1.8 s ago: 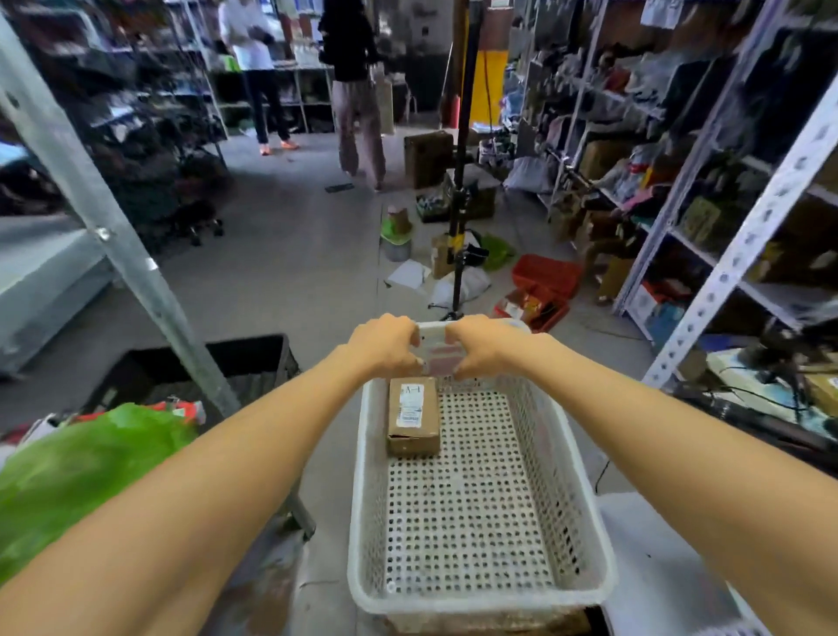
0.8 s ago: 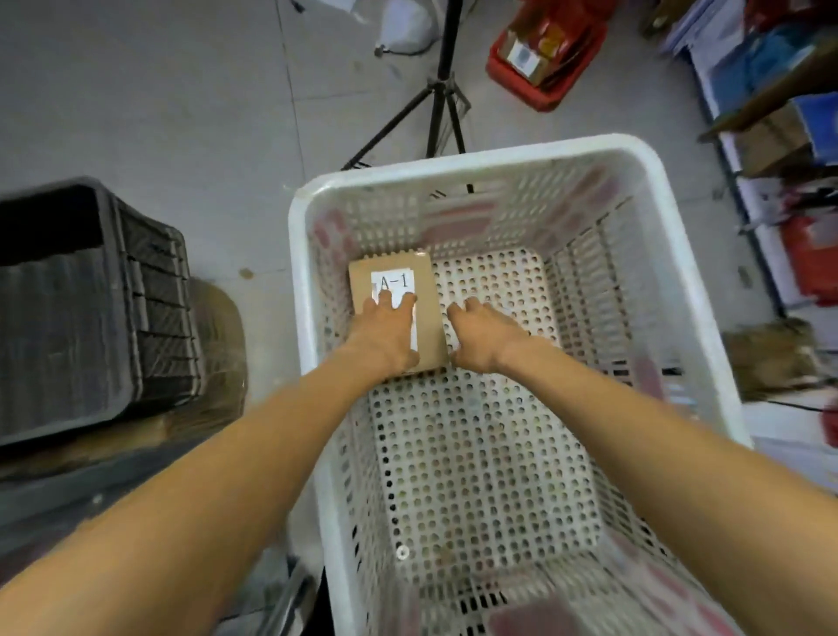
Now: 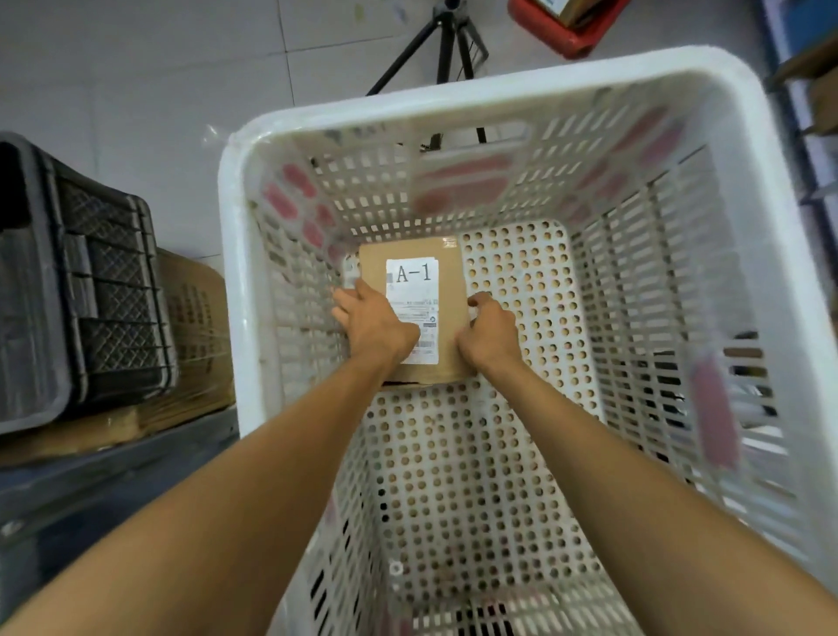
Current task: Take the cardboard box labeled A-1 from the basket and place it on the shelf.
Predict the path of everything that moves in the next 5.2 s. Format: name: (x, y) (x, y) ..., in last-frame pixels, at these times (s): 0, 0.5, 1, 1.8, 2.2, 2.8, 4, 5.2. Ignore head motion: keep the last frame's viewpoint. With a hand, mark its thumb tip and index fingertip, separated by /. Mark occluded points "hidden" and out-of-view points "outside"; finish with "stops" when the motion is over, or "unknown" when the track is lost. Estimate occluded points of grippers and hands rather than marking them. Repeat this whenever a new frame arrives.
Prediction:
cardboard box with A-1 at top of label: (415, 309) (520, 367) (522, 377) hidden hidden hidden hidden hidden
left hand: (403, 332)/(358, 281) (524, 400)/(463, 320) (525, 425)/(468, 338) unknown
right hand: (460, 332)/(466, 303) (512, 412)/(558, 346) (528, 436)/(568, 350) unknown

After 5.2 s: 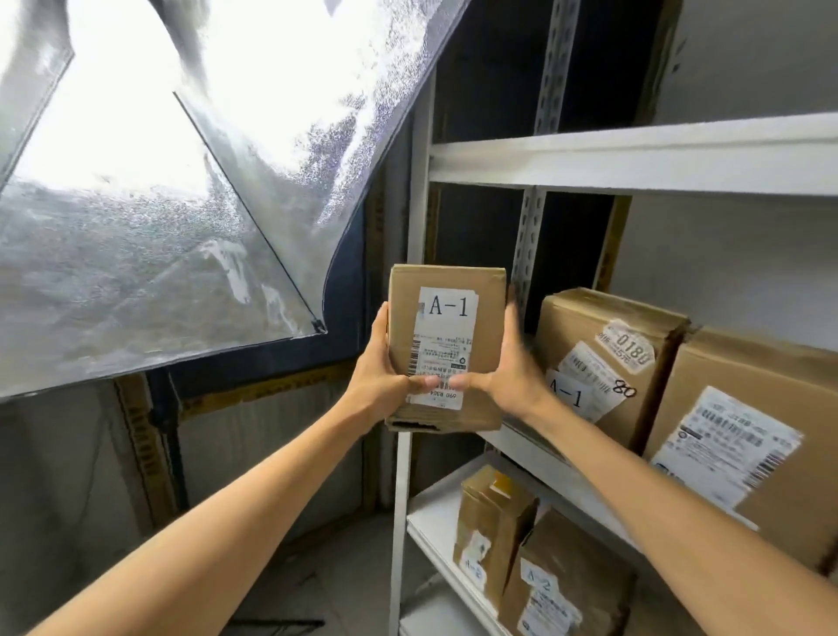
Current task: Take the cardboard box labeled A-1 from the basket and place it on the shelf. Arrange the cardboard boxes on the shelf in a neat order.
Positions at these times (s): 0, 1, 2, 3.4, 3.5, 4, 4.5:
cardboard box with A-1 at top of label: (446, 348) (470, 331) (469, 313) stops
left hand: (445, 377)/(405, 303) (462, 358)/(447, 307) (477, 433)/(492, 385) unknown
right hand: (445, 381)/(509, 296) (465, 313)/(477, 262) (521, 469)/(523, 413) unknown

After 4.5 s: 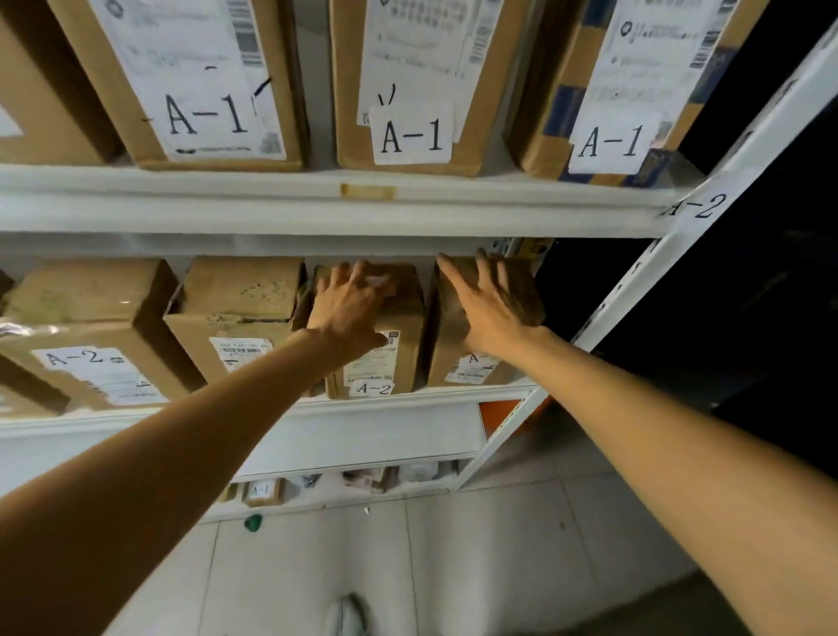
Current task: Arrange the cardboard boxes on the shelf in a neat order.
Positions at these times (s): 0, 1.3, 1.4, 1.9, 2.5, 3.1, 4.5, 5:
cardboard box with A-2 at top of label: (98, 334) (98, 334) (98, 334) (98, 334) (98, 334) (98, 334) (163, 340) (148, 334)
A-2 cardboard box with worn top: (242, 319) (242, 319) (242, 319) (242, 319) (269, 325) (316, 333) (336, 317) (336, 317)
A-2 cardboard box with number sticker on top: (377, 330) (422, 327) stops
A-2 cardboard box with torn label: (482, 323) (517, 325) (517, 324) (532, 315) (532, 315) (532, 315) (532, 315) hidden
left hand: (387, 336)/(395, 267) (441, 323)/(454, 273) (441, 324)/(456, 273) (330, 370)/(321, 310) (237, 403)/(215, 350) (277, 420)/(266, 366) (129, 420)/(129, 368) outside
right hand: (468, 340)/(445, 255) (524, 328)/(484, 280) (524, 330)/(484, 281) (427, 356)/(401, 313) (290, 326)/(239, 280) (341, 334)/(289, 289) (196, 353)/(129, 302) outside

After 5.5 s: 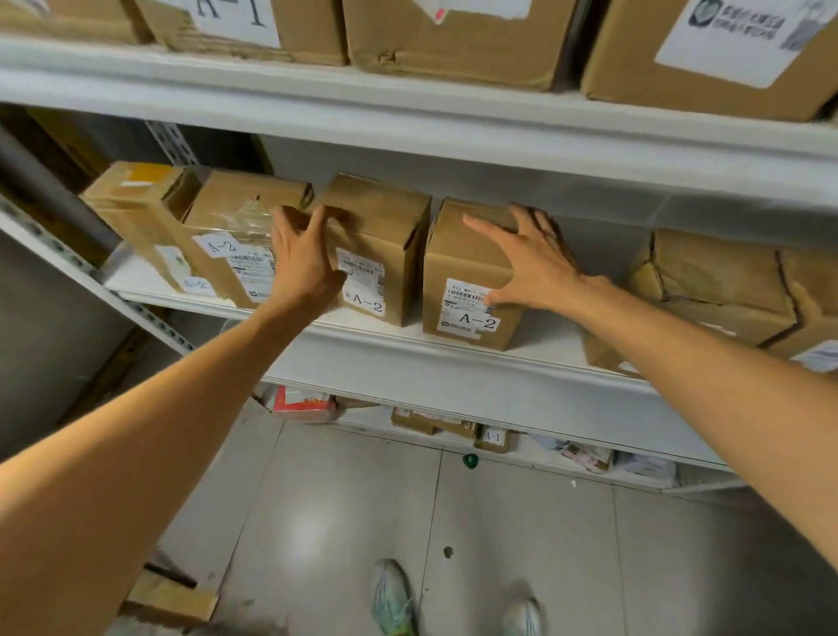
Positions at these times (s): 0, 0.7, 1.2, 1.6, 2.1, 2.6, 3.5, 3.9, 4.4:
slim A-2 box with yellow sticker: (151, 226) (151, 226) (151, 226) (151, 226) (151, 226) (151, 226) (151, 226) (122, 226) (180, 245)
A-2 cardboard box with clear tape: (240, 236) (240, 236) (240, 236) (240, 236) (236, 246) (270, 245) (353, 264) stops
A-2 cardboard box: (372, 249) (446, 279) (462, 281) (462, 267) stops
A-2 cardboard box: (477, 274) (552, 297) (571, 298) (578, 287) stops
left hand: (340, 270)/(336, 209) (436, 286)/(429, 233) (458, 312)/(444, 232) (313, 354)/(296, 307) (217, 317)/(192, 267) (247, 314)/(228, 260) (264, 322)/(275, 284) (165, 285)/(130, 236) (237, 317)/(224, 264)
right hand: (481, 300)/(469, 211) (564, 325)/(545, 237) (584, 321)/(565, 236) (417, 318)/(396, 275) (260, 264)/(230, 195) (282, 244)/(245, 206) (233, 260)/(215, 213) (175, 222)/(121, 169) (237, 241)/(218, 199)

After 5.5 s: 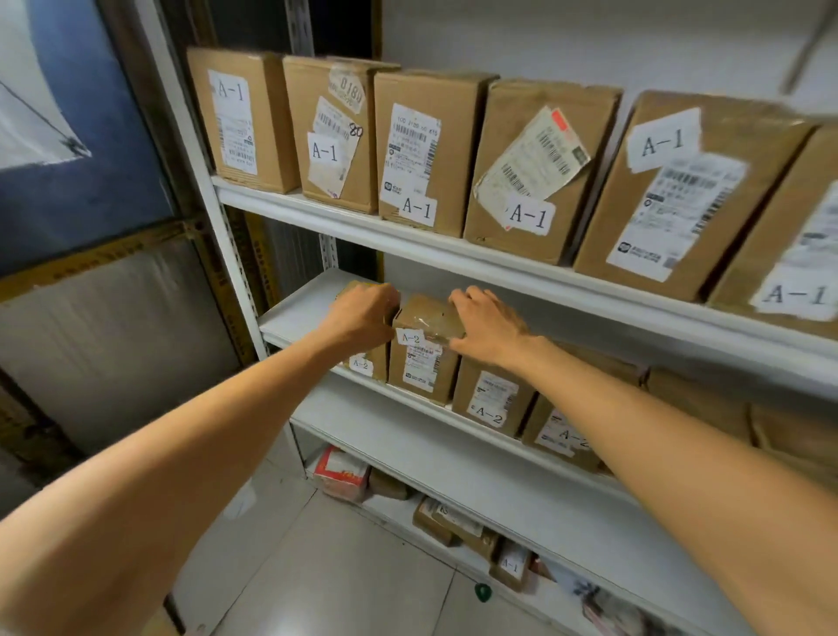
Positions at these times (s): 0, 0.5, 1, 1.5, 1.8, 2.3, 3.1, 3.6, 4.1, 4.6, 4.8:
left hand: (392, 326)/(397, 302) (670, 331)/(689, 291) outside outside outside outside outside outside outside outside outside
right hand: (449, 337)/(452, 304) (758, 379)/(776, 327) outside outside outside outside outside outside outside outside outside

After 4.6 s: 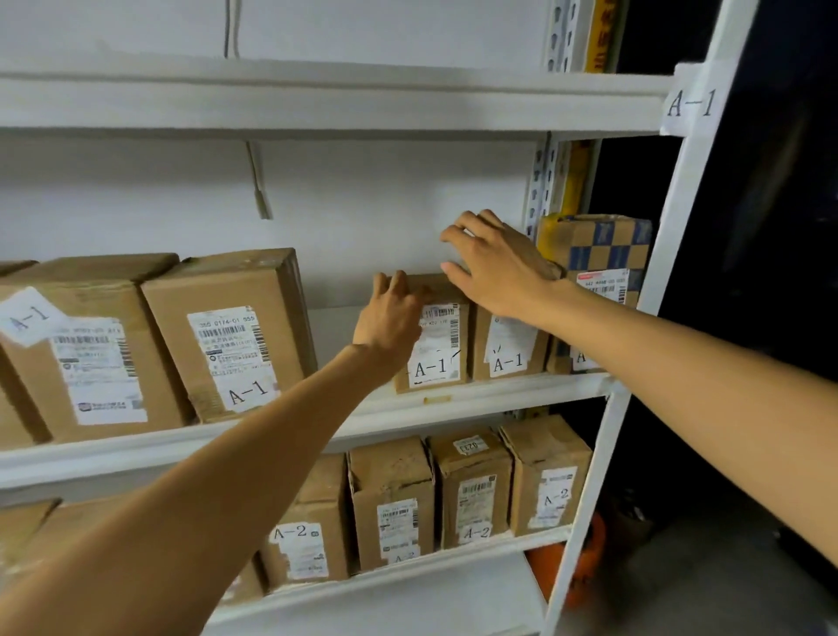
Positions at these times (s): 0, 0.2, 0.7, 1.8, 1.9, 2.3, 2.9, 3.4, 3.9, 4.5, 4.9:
A-1 cardboard box with slanted red-marked label: (16, 374) (16, 374) (16, 374) (16, 374) (16, 374) (16, 374) (16, 374) (16, 374) outside (38, 360) (116, 347)
cardboard box with tilted A-1 corner sticker: (92, 349) (92, 349) (92, 349) (92, 349) (92, 349) (118, 348) (251, 331) (262, 336) stops
large A-1 cardboard box: (233, 336) (233, 336) (236, 340) (347, 324) (350, 324) (361, 327) stops
small A-1 cardboard box: (432, 333) (415, 337) (415, 337) (415, 337) (415, 337) (415, 337) (415, 337) hidden hidden hidden hidden
left hand: (417, 321)/(432, 279) (401, 316)/(409, 266) (183, 317)/(155, 228) (275, 327)/(260, 244) (229, 320)/(203, 251) (15, 376)/outside (189, 387)/(149, 349) outside outside outside outside
right hand: (444, 254)/(444, 230) (398, 246)/(396, 220) (218, 323)/(210, 254) (329, 309)/(314, 264) (277, 297)/(282, 258) (25, 324)/(9, 235) (206, 316)/(162, 264) outside outside outside (17, 339)/outside

